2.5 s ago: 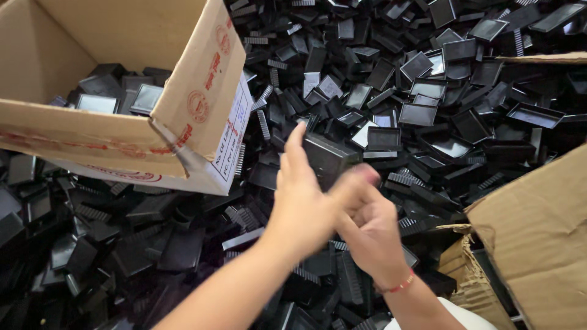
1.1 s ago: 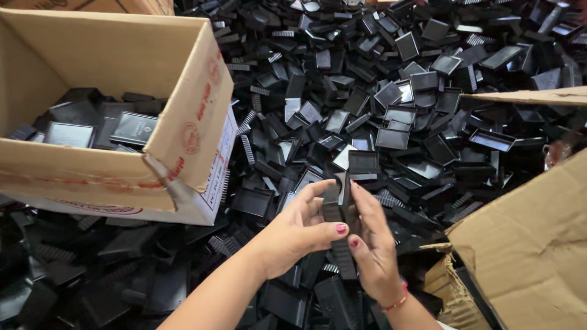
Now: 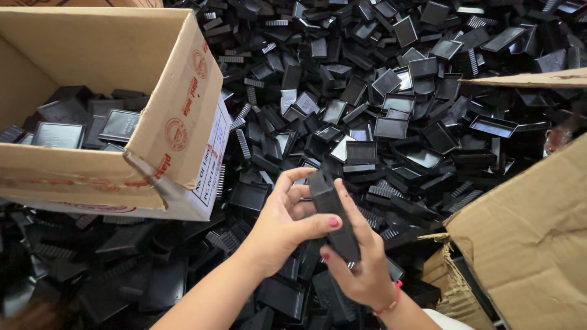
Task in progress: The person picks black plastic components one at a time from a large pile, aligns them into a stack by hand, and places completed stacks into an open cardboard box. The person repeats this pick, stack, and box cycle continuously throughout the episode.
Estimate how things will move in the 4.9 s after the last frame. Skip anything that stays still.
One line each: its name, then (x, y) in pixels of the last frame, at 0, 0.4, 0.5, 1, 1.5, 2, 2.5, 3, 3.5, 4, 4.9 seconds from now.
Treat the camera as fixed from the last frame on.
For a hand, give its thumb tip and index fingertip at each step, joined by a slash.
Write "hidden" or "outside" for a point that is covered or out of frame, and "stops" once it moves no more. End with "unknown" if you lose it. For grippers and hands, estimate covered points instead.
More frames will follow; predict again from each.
black plastic case half: (330, 215) (319, 244) (315, 247) (86, 79) hidden hidden hidden hidden hidden hidden hidden
black plastic case half: (341, 213) (327, 237) (323, 239) (88, 77) hidden hidden hidden hidden hidden hidden hidden
black plastic case half: hidden hidden hidden (255, 198) (255, 198) (256, 183) (240, 183) (251, 185) (310, 197) (309, 215) (317, 218)
black plastic case half: hidden hidden hidden hidden hidden hidden hidden hidden hidden (328, 208) (335, 221)
left hand: (333, 223)/(315, 174) (331, 249)/(282, 218) (323, 260)/(266, 217) (234, 180)/(232, 160) (279, 221)/(261, 190) (283, 180)/(255, 161) (276, 182)/(244, 148) (263, 159)/(249, 134) (319, 167)/(299, 152) (309, 193)/(299, 191) (336, 230)/(316, 185)
right hand: (329, 244)/(343, 193) (318, 271)/(316, 232) (319, 278)/(323, 227) (312, 232)/(314, 210) (279, 259)/(284, 253) (305, 226)/(305, 204) (279, 185)/(264, 176) (299, 255)/(292, 225) (325, 236)/(325, 223) (339, 225)/(347, 212) (343, 243)/(341, 201)

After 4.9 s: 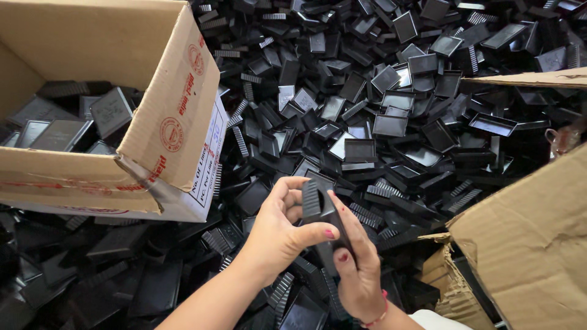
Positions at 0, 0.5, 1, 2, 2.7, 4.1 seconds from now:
black plastic case half: (316, 220) (316, 222) (315, 236) hidden hidden hidden
black plastic case half: (335, 222) (336, 222) (321, 231) hidden hidden hidden
black plastic case half: hidden hidden hidden hidden (249, 208) (276, 213)
left hand: (336, 232)/(315, 185) (333, 239)/(317, 185) (311, 212)/(293, 190) (273, 253)/(262, 231) (222, 177)/(263, 184) (253, 178)/(282, 192)
right hand: (343, 245)/(341, 201) (349, 245)/(342, 209) (316, 256)/(324, 222) (324, 240)/(316, 224) (319, 212)/(321, 199) (343, 212)/(331, 182)

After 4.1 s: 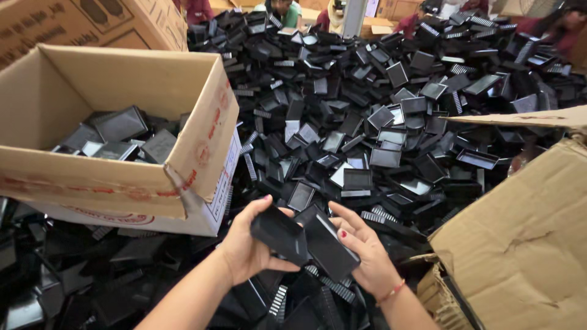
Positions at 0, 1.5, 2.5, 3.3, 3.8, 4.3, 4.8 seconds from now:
black plastic case half: (280, 235) (306, 242) (308, 248) (102, 128) (102, 128) (102, 128) hidden
black plastic case half: (328, 245) (331, 244) (316, 244) (103, 127) (103, 127) (103, 127) hidden
left hand: (262, 198)/(287, 213) (324, 250)/(317, 219) (311, 237)/(298, 208) (263, 223)/(255, 198) (264, 288)/(277, 268) (270, 273)/(250, 268) (283, 273)/(288, 256)
right hand: (341, 233)/(332, 207) (345, 245)/(335, 214) (314, 272)/(322, 236) (311, 270)/(311, 247) (303, 298)/(298, 284) (293, 292)/(294, 265) (296, 292)/(306, 273)

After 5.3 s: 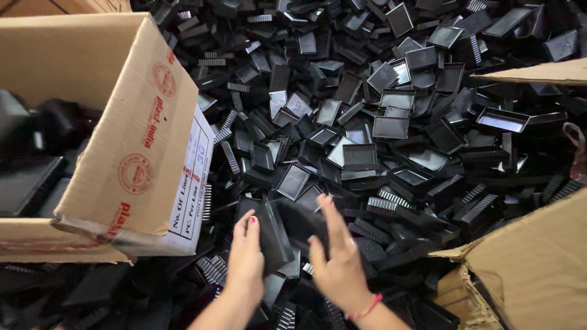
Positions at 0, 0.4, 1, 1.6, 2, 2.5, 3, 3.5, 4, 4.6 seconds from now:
black plastic case half: (268, 234) (289, 254) (288, 264) (288, 267) (244, 294) (46, 152) hidden hidden hidden hidden
black plastic case half: (307, 229) (301, 246) (305, 245) (297, 261) (249, 287) (46, 149) hidden hidden hidden hidden
black plastic case half: hidden hidden hidden hidden hidden hidden (294, 266) (284, 263) (290, 258) (293, 239)
black plastic case half: hidden hidden hidden hidden hidden hidden (316, 278) (321, 249) (346, 229) (307, 232)
left hand: (251, 218)/(256, 212) (293, 242)/(280, 224) (287, 246)/(285, 221) (287, 256)/(278, 228) (238, 311)/(202, 268) (260, 217)/(244, 202) (285, 271)/(280, 249) (304, 276)/(294, 272) (296, 254)/(300, 241) (305, 243)/(278, 202)
right hand: (309, 241)/(328, 200) (297, 264)/(300, 225) (310, 258)/(306, 220) (296, 286)/(295, 240) (294, 304)/(287, 255) (304, 256)/(305, 236) (323, 290)/(325, 275) (330, 229)/(320, 218) (364, 215)/(328, 212) (319, 245)/(313, 212)

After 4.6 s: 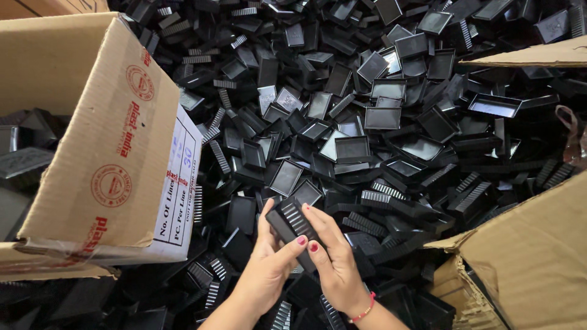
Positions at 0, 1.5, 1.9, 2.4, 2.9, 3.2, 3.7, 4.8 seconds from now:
black plastic case half: (287, 237) (45, 127) hidden hidden hidden hidden hidden hidden
black plastic case half: (301, 229) (47, 123) hidden hidden hidden hidden hidden hidden
black plastic case half: hidden hidden hidden hidden (273, 260) (268, 248) (274, 243) hidden
black plastic case half: hidden hidden hidden (316, 254) (308, 228) (286, 228) (283, 234) hidden
left hand: (299, 240)/(271, 200) (246, 245)/(257, 207) (286, 316)/(294, 283) (288, 234)/(283, 208) (270, 252)/(271, 241) (260, 230)/(273, 211) (266, 237)/(262, 211) (121, 183)/(92, 169)
right hand: (312, 242)/(305, 209) (310, 245)/(315, 221) (304, 262)/(310, 223) (305, 277)/(318, 254) (314, 226)/(309, 223) (286, 243)/(292, 208) (298, 248)/(288, 213) (313, 237)/(316, 211)

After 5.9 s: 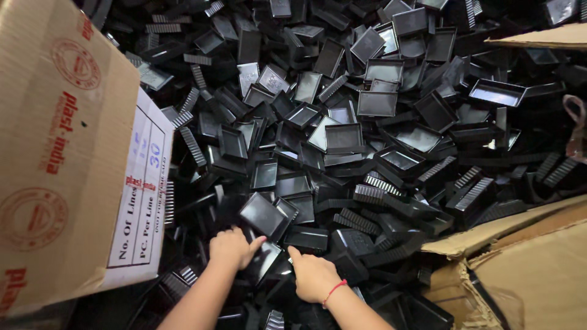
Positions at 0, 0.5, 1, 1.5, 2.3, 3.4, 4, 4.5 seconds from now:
black plastic case half: (264, 259) (258, 235) (250, 237) (256, 245) (253, 254) hidden hidden hidden
black plastic case half: hidden (294, 241) (279, 227) (268, 233) (258, 246) hidden hidden hidden
black plastic case half: hidden hidden hidden hidden hidden (265, 270) (326, 191) (303, 203)
black plastic case half: hidden hidden hidden hidden hidden hidden (287, 271) (268, 270)
left hand: (262, 235)/(233, 226) (264, 262)/(260, 221) (244, 247)/(268, 209) (262, 239)/(252, 199) (253, 248)/(238, 224) (255, 249)/(255, 243) (279, 294)/(266, 289) (242, 256)/(252, 247)
right hand: (300, 279)/(293, 249) (289, 231)/(295, 222) (291, 265)/(286, 212) (301, 251)/(281, 217) (268, 284)/(262, 232) (283, 268)/(277, 253) (335, 207)/(333, 199) (316, 212)/(304, 185)

